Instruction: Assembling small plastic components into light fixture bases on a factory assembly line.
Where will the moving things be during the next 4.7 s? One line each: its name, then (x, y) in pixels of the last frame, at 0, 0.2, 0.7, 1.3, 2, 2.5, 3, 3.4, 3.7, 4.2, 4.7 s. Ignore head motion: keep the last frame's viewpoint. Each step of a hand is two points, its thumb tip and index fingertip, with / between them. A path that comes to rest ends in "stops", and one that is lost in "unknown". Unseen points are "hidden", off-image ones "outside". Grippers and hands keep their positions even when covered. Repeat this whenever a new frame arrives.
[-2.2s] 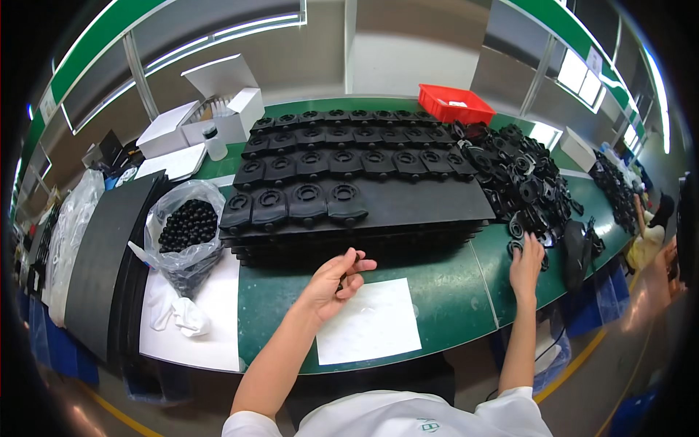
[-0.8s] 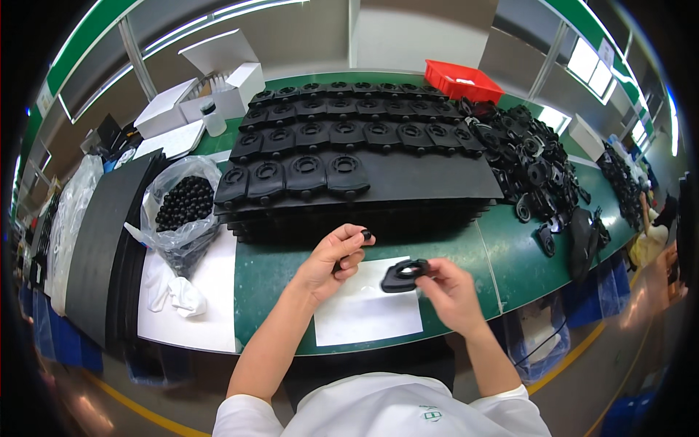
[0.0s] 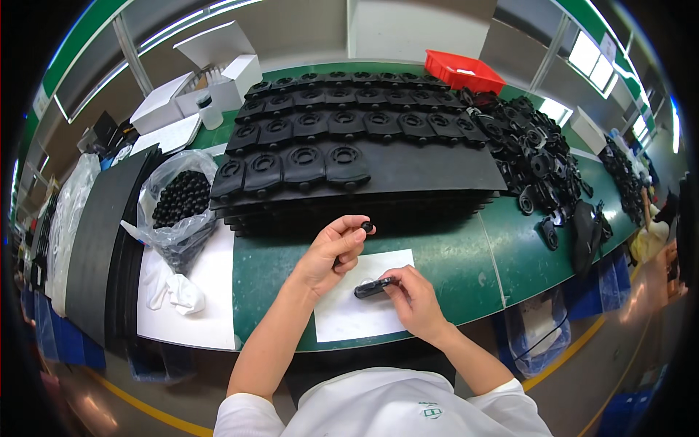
black plastic base with round hole: (375, 287) (401, 272) (423, 247) (413, 251) (390, 166) stops
black plastic base with round hole: hidden hidden hidden hidden hidden (526, 204) (488, 255) (469, 257) (409, 263) (399, 264) (382, 277)
small black round knob: (367, 227) (374, 234) (392, 258) (387, 261) (391, 215) (393, 184) stops
small black round knob: hidden hidden hidden hidden hidden (362, 234) (370, 230) (354, 250) (355, 245) (357, 236) (359, 227)
left hand: (360, 233)/(364, 220) (370, 244)/(368, 229) (389, 270)/(389, 253) (393, 284)/(381, 269) (364, 243)/(368, 224) (356, 222)/(369, 235) (363, 231)/(373, 223) (360, 234)/(368, 241) (389, 249)/(392, 256) (381, 241)/(382, 256) (355, 217)/(363, 227)
right hand: (390, 286)/(387, 280) (408, 273)/(405, 265) (425, 255)/(417, 248) (419, 258)/(414, 248) (407, 156)/(408, 145) (522, 218)/(529, 203) (502, 255)/(498, 229) (478, 265)/(481, 261) (420, 270)/(418, 267) (406, 272)/(406, 261) (395, 281)/(392, 275)

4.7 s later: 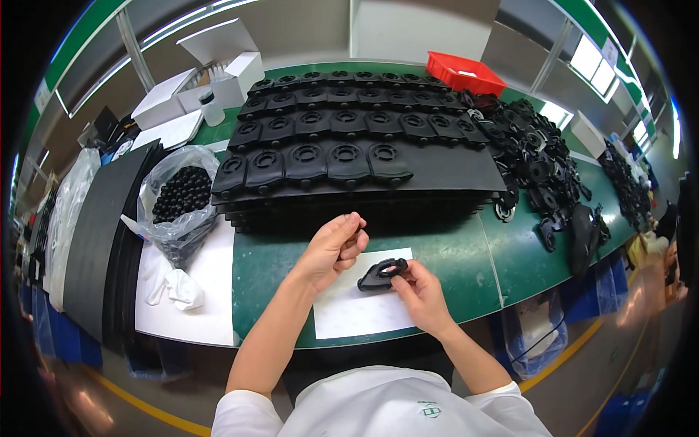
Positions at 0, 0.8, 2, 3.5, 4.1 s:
black plastic base with round hole: (381, 275) (373, 286) (427, 255) (430, 166) (430, 166)
small black round knob: (359, 225) (368, 224) (393, 261) hidden (437, 185)
left hand: (355, 215)/(363, 226) (362, 230)/(368, 213) (388, 265)/(386, 260) (351, 242)/(356, 221) (356, 219)/(365, 223)
right hand: (394, 280)/(392, 274) (389, 288)/(385, 280) (423, 259)/(421, 253) (440, 157)/(443, 148) (503, 225)/(513, 211)

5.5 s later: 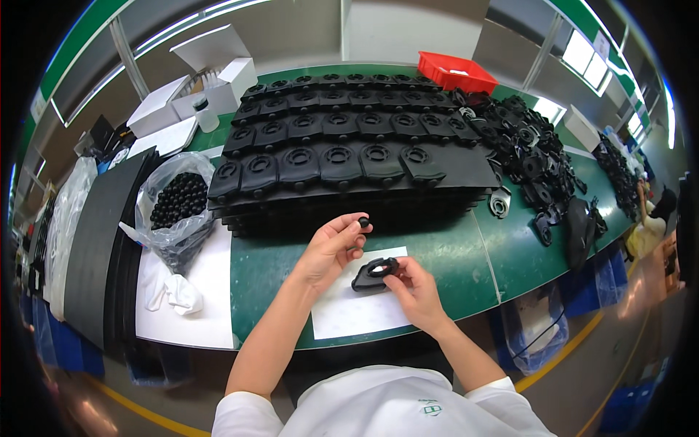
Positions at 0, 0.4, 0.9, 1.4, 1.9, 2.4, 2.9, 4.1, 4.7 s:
black plastic base with round hole: (375, 274) (377, 277) (393, 267) (421, 243) (412, 243) (406, 238) (479, 164) (450, 163) (450, 163)
black plastic base with round hole: hidden hidden hidden hidden hidden hidden hidden (516, 205) (505, 216)
small black round knob: (364, 222) (364, 223) (366, 227) (384, 246) (384, 255) (378, 254) hidden hidden hidden
left hand: (358, 224)/(365, 216) (358, 226)/(364, 215) (362, 233)/(366, 219) (382, 257)/(385, 241) (383, 264)/(385, 244) (383, 266)/(371, 258) (374, 241)/(376, 217) (168, 187)/(163, 180) (180, 214)/(178, 212)
right hand: (387, 280)/(388, 270) (388, 280)/(389, 270) (400, 271)/(402, 257) (421, 251)/(417, 242) (417, 251)/(414, 241) (411, 253)/(411, 242) (489, 167)/(493, 155) (514, 212)/(522, 208) (511, 215)/(510, 218)

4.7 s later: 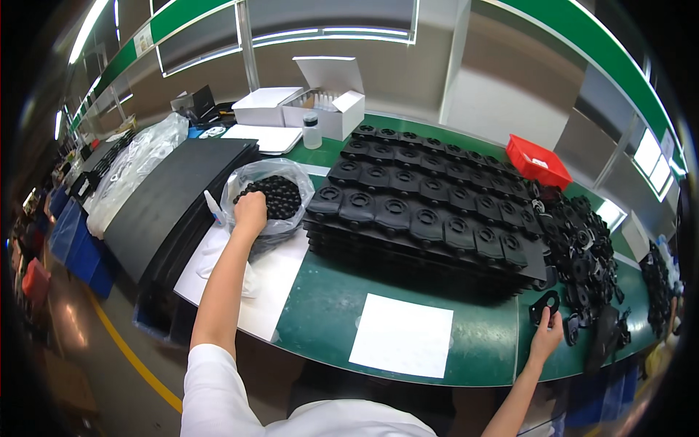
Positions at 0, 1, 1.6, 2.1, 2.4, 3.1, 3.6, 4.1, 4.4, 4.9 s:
black plastic base with round hole: (544, 308) (429, 319) (419, 327) (421, 330) (463, 314) (461, 312) (454, 307) (469, 303) (549, 255) (534, 255)
small black round knob: hidden (433, 281) (421, 281) (425, 286) (428, 300) (432, 310) (431, 316) hidden hidden hidden
left hand: (261, 209)/(260, 206) (426, 289)/(429, 274) (417, 283)/(423, 276) (421, 291)/(429, 276) (427, 306)/(428, 295) (425, 315)/(436, 303) (426, 327)/(432, 312) (429, 328)/(444, 288) (429, 318)/(440, 282) (428, 309)/(436, 290)
right hand: (549, 308)/(547, 312) (445, 325)/(447, 315) (427, 335)/(430, 327) (428, 335)/(434, 326) (460, 320)/(463, 308) (459, 317)/(460, 307) (454, 317)/(455, 305) (472, 314)/(482, 301) (554, 263)/(559, 255) (548, 237)/(545, 232)

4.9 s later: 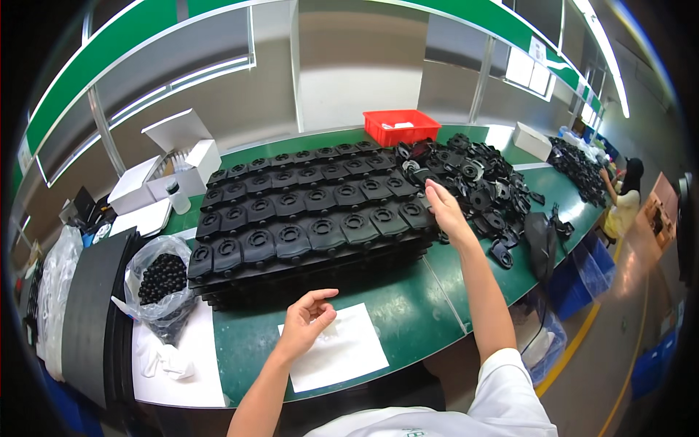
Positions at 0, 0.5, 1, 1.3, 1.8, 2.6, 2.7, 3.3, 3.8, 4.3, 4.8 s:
large black divider sheet: (98, 311) (98, 311) (98, 311) (98, 311) (90, 309) (71, 238) (96, 196) (306, 193) (309, 199) stops
left hand: (336, 314)/(336, 293) (333, 306)/(333, 289) (138, 296)/(121, 281) (113, 343)/(93, 347) (112, 348)/(94, 342) (54, 291)/(54, 283) (64, 274)/(64, 252) (248, 258)/(250, 229) (169, 269)/(186, 248) (169, 274)/(182, 250) (173, 274)/(180, 251)
right hand: (426, 191)/(423, 187) (449, 189)/(438, 187) (444, 241)/(446, 220) (442, 239)/(445, 218) (443, 241)/(447, 224) (443, 244)/(447, 225) (441, 245)/(445, 225) (445, 244)/(449, 231) (446, 222)/(447, 201) stops

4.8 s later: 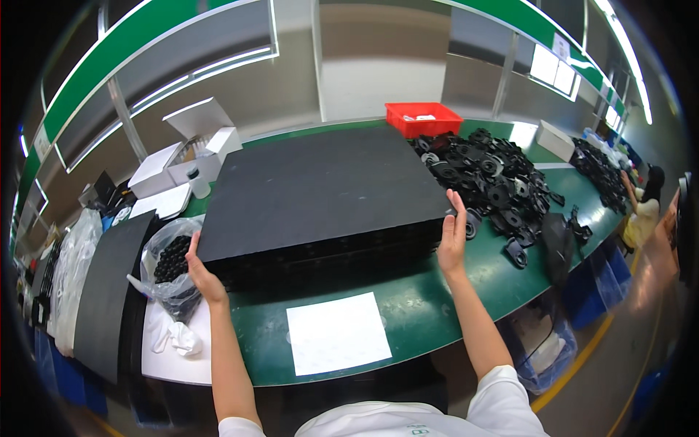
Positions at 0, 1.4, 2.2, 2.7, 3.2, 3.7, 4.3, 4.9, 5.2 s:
heap of black plastic bases: hidden (460, 184) (465, 187) (452, 198) (448, 200) (463, 192) (445, 209) (451, 203) (456, 199)
left hand: (187, 255)/(195, 233) (255, 340)/(225, 329) (260, 341)/(234, 332) (250, 347)/(224, 344) (254, 348)/(230, 340) (254, 347)/(229, 342) (251, 348)/(226, 344) (253, 351)/(231, 345) (257, 346)/(234, 339)
right hand: (457, 212)/(464, 191) (529, 180)/(544, 187) (501, 190)/(497, 195) (518, 153)/(533, 162) (508, 164)/(508, 158) (475, 167)/(463, 151) (529, 181)/(547, 178) (511, 186)/(516, 185) (498, 178)/(498, 176)

